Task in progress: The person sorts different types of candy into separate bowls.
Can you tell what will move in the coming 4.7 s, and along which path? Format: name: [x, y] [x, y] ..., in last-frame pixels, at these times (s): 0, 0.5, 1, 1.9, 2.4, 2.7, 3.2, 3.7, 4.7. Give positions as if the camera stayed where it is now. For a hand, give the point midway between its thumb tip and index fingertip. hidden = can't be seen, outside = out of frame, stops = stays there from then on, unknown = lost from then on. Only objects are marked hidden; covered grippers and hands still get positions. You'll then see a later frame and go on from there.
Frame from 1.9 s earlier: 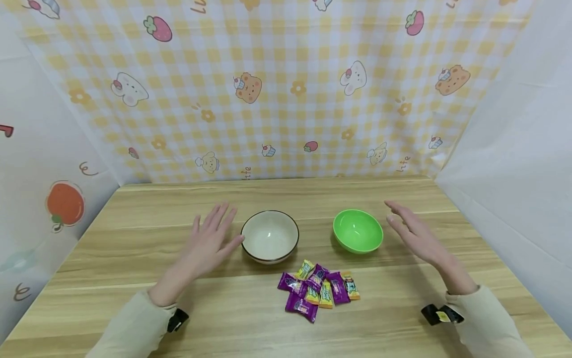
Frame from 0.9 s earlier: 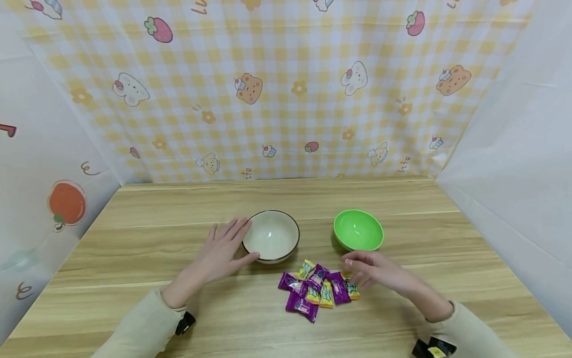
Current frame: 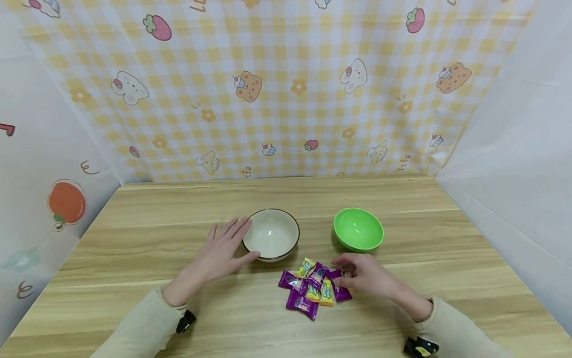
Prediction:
purple wrapped candy: [340, 286] [340, 287] [339, 285] [349, 274] [355, 244] [351, 229] [328, 218] [301, 220] [267, 244]
right hand: [330, 276] [327, 285] [327, 282] [336, 265] [344, 233] [341, 218] [318, 208] [293, 211] [282, 214]

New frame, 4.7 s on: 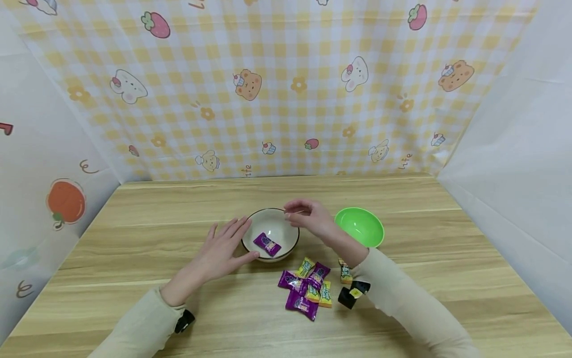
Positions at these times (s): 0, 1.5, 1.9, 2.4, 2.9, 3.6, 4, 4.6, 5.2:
purple wrapped candy: [318, 275] [318, 275] [319, 274] [322, 276] [320, 274] [321, 260] [324, 247] [315, 227] [289, 223]
right hand: [281, 213] [311, 274] [314, 278] [317, 280] [313, 279] [315, 261] [318, 250] [307, 230] [281, 224]

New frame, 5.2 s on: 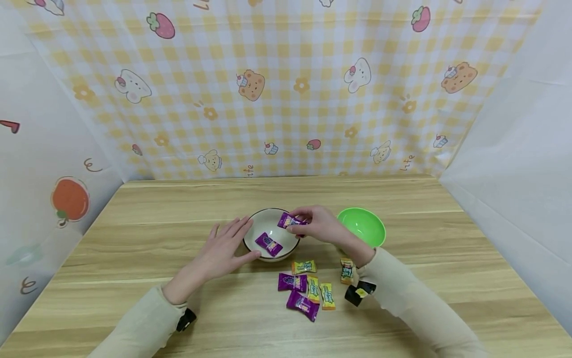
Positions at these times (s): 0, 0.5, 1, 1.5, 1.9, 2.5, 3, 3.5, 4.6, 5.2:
purple wrapped candy: [291, 223] [268, 241] stops
right hand: [283, 224] [277, 222] [286, 224] [301, 238] [304, 254] [294, 273] [285, 276] [284, 279] [283, 287] [285, 290]

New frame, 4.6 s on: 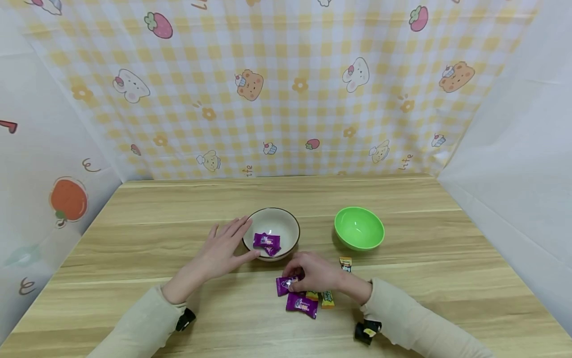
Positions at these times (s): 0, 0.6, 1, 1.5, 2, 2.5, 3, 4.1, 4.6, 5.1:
purple wrapped candy: [290, 284] [290, 286] [293, 285] [299, 278] [306, 264] [311, 243] [306, 224] [281, 221] [277, 236] [277, 236]
right hand: [282, 287] [284, 290] [286, 287] [293, 277] [300, 262] [305, 242] [301, 222] [275, 218] [282, 221] [294, 231]

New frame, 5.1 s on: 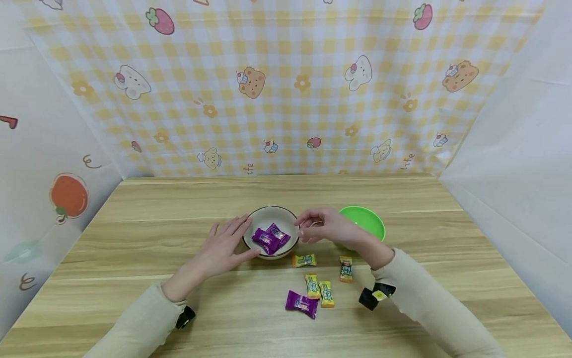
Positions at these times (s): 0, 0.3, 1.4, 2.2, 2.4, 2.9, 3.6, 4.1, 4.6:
purple wrapped candy: [302, 303] [302, 303] [302, 303] [299, 306] [298, 306] [302, 301] [311, 277] [308, 250] [297, 226]
right hand: [295, 230] [299, 244] [290, 292] [286, 311] [286, 312] [289, 305] [296, 275] [294, 246] [286, 219]

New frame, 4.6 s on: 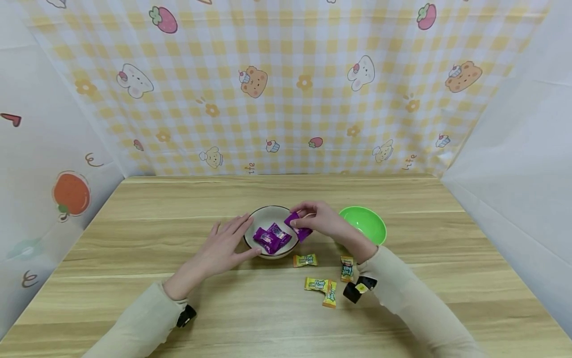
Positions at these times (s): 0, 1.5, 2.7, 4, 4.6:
purple wrapped candy: [299, 226] [268, 236] stops
left hand: [253, 235] [253, 235] [253, 235] [292, 265] [318, 285]
right hand: [287, 219] [292, 212] [349, 216] unknown

